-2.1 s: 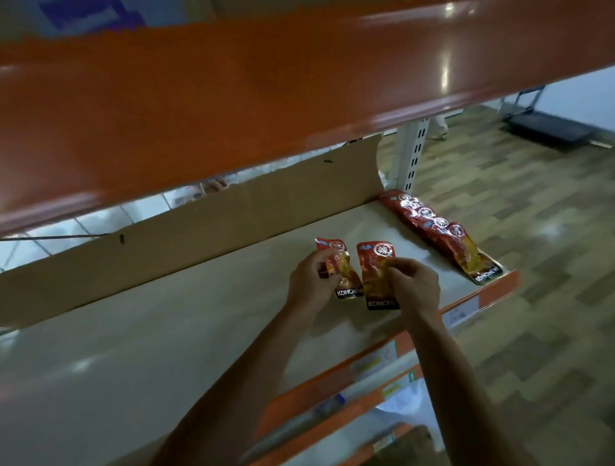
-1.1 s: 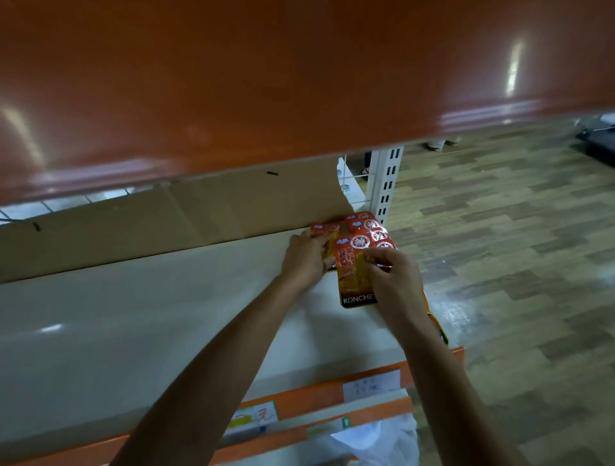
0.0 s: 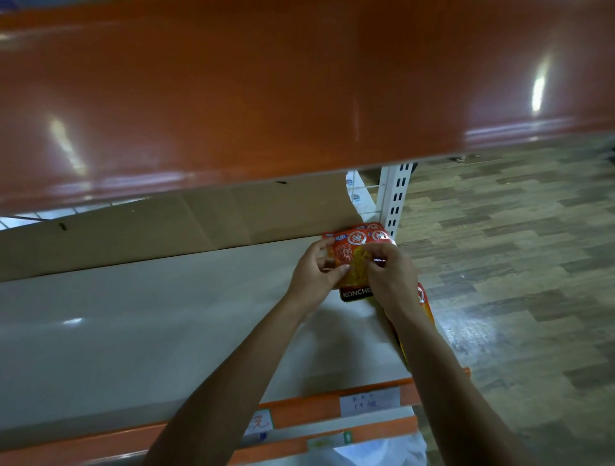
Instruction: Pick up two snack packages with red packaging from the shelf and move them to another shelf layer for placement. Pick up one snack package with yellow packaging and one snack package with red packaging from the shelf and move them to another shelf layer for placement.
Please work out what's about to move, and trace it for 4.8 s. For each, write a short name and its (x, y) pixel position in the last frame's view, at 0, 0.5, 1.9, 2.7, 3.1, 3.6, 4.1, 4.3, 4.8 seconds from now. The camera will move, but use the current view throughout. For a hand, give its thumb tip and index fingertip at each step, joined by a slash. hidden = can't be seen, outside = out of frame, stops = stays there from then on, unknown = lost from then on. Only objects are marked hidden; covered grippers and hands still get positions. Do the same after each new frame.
red snack packet: (353, 264) (345, 264) (341, 248) stops
red snack packet: hidden hidden hidden hidden hidden hidden hidden outside (7, 354)
left hand: (347, 265)/(335, 240) (341, 264)/(329, 243) (288, 274)/(282, 259) (14, 336)/(5, 314) outside outside outside outside outside
right hand: (367, 258)/(361, 245) (380, 262)/(378, 256) (300, 280)/(294, 262) (16, 342)/(23, 320) outside outside outside outside outside/(15, 282)

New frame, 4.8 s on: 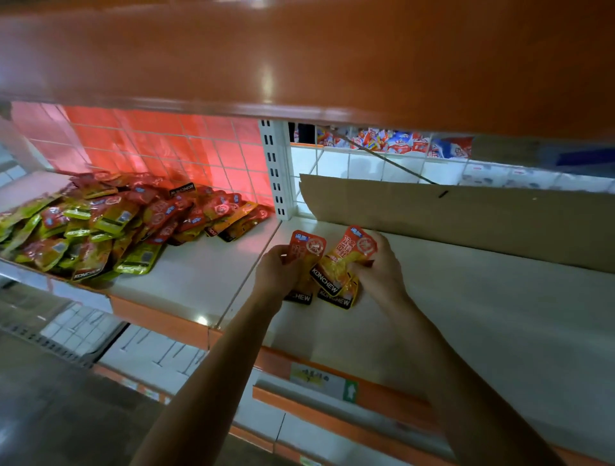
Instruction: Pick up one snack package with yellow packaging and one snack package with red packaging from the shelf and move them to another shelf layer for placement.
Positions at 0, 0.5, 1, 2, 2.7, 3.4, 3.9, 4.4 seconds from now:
red snack packet: (303, 266) (340, 247) (460, 282) outside outside outside outside outside
red snack packet: (343, 260) (369, 270) (509, 299) outside outside outside outside outside
red snack packet: (342, 291) (349, 284) (356, 277) stops
left hand: (307, 253)/(297, 249) (338, 242)/(336, 237) (454, 269)/(459, 267) outside outside outside outside outside
right hand: (349, 263)/(369, 230) (385, 258)/(396, 250) (511, 270)/(512, 265) outside outside outside outside outside

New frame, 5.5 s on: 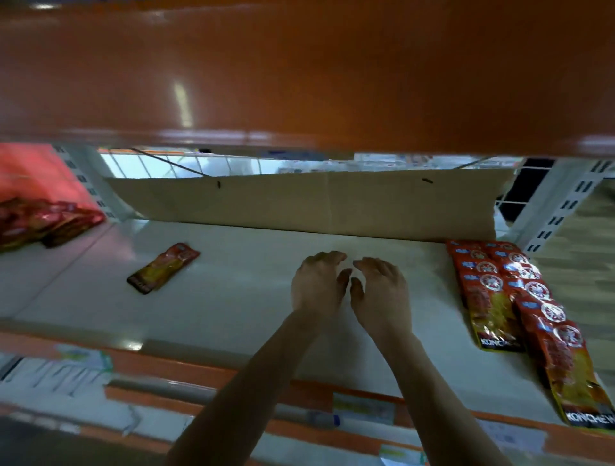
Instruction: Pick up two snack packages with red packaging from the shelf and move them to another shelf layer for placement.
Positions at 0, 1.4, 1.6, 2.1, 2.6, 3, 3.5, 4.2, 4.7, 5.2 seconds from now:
red snack packet: (163, 267) (143, 258) (141, 258) (132, 261) (153, 261) (169, 261) (171, 260) (168, 261) (165, 261) (192, 256)
yellow snack packet: hidden (81, 218) (81, 222) (98, 227) (131, 238) (162, 239) (164, 239) (166, 237) (162, 237) (158, 237)
red snack packet: hidden hidden hidden (101, 236) (86, 248) stops
left hand: (345, 264)/(342, 249) (74, 234)/(51, 217) (61, 236)/(53, 226) (57, 226)/(70, 230) (105, 239)/(109, 238) (130, 248)/(149, 239) (157, 248)/(160, 242) (159, 245)/(162, 238) (156, 244)/(159, 235) (186, 248)/(202, 246)
right hand: (356, 281)/(355, 263) (127, 260)/(150, 235) (124, 260)/(148, 236) (122, 258)/(136, 237) (146, 258)/(161, 241) (162, 258)/(180, 239) (167, 257)/(185, 238) (168, 259)/(186, 239) (168, 260)/(185, 240) (205, 251)/(223, 233)

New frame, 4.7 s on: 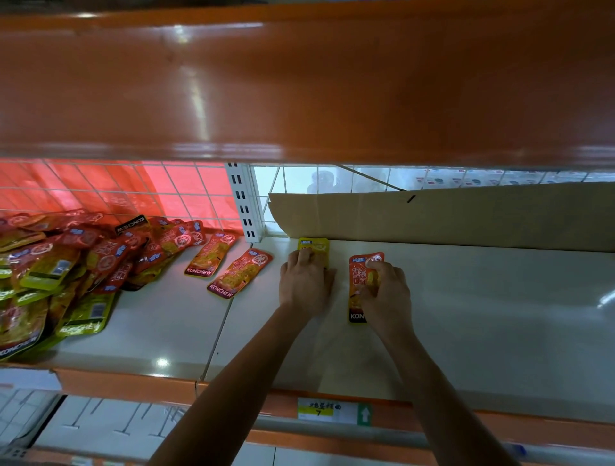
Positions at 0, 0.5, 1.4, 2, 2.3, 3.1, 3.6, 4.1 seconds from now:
red snack packet: (364, 286) (416, 281) outside outside outside outside outside hidden
left hand: (332, 265)/(321, 255) (384, 270)/(392, 266) outside outside outside outside (594, 301)/(577, 283) (388, 289)/(375, 265)
right hand: (363, 284)/(374, 261) (424, 274)/(436, 253) outside outside outside outside (613, 312)/(604, 287) (401, 296)/(402, 272)

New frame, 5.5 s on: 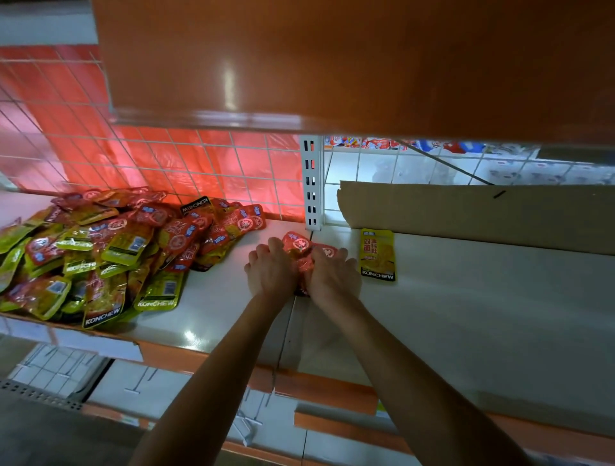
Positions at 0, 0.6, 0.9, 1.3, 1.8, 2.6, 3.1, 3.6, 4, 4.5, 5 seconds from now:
red snack packet: (291, 250) (304, 271) (311, 269) (376, 273) (546, 309) outside outside outside outside outside outside
red snack packet: (313, 264) (328, 279) (339, 289) (388, 275) (556, 310) outside outside outside outside outside outside
left hand: (292, 256)/(277, 244) (307, 273)/(287, 262) (312, 261)/(296, 255) (359, 262)/(364, 255) (538, 297)/(488, 273) outside outside outside outside outside outside
right hand: (309, 266)/(317, 247) (325, 289)/(343, 256) (340, 293)/(351, 266) (372, 277)/(386, 256) (538, 311)/(549, 291) outside outside outside outside outside outside

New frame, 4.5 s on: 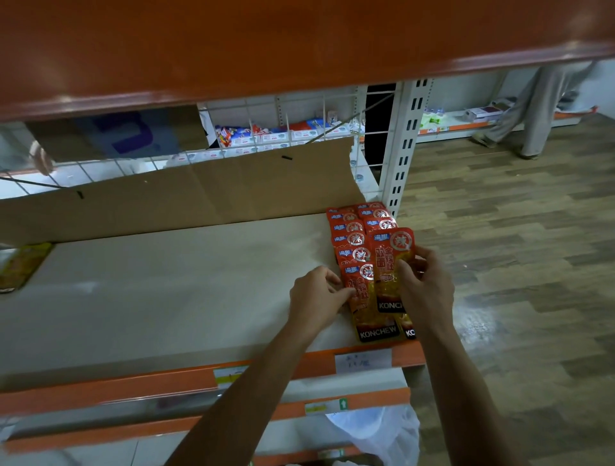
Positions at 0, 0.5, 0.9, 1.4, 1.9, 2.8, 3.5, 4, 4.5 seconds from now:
red snack packet: (394, 269) (337, 254) (308, 234) (314, 229) (310, 229) hidden hidden hidden hidden
left hand: (354, 284)/(338, 280) (340, 265)/(318, 224) (308, 239)/(303, 225) (319, 239)/(310, 227) (292, 258)/(283, 240) outside outside outside outside
right hand: (399, 257)/(408, 243) (346, 250)/(351, 232) (337, 252)/(340, 235) (335, 252)/(335, 232) (301, 264)/(300, 243) outside outside outside outside

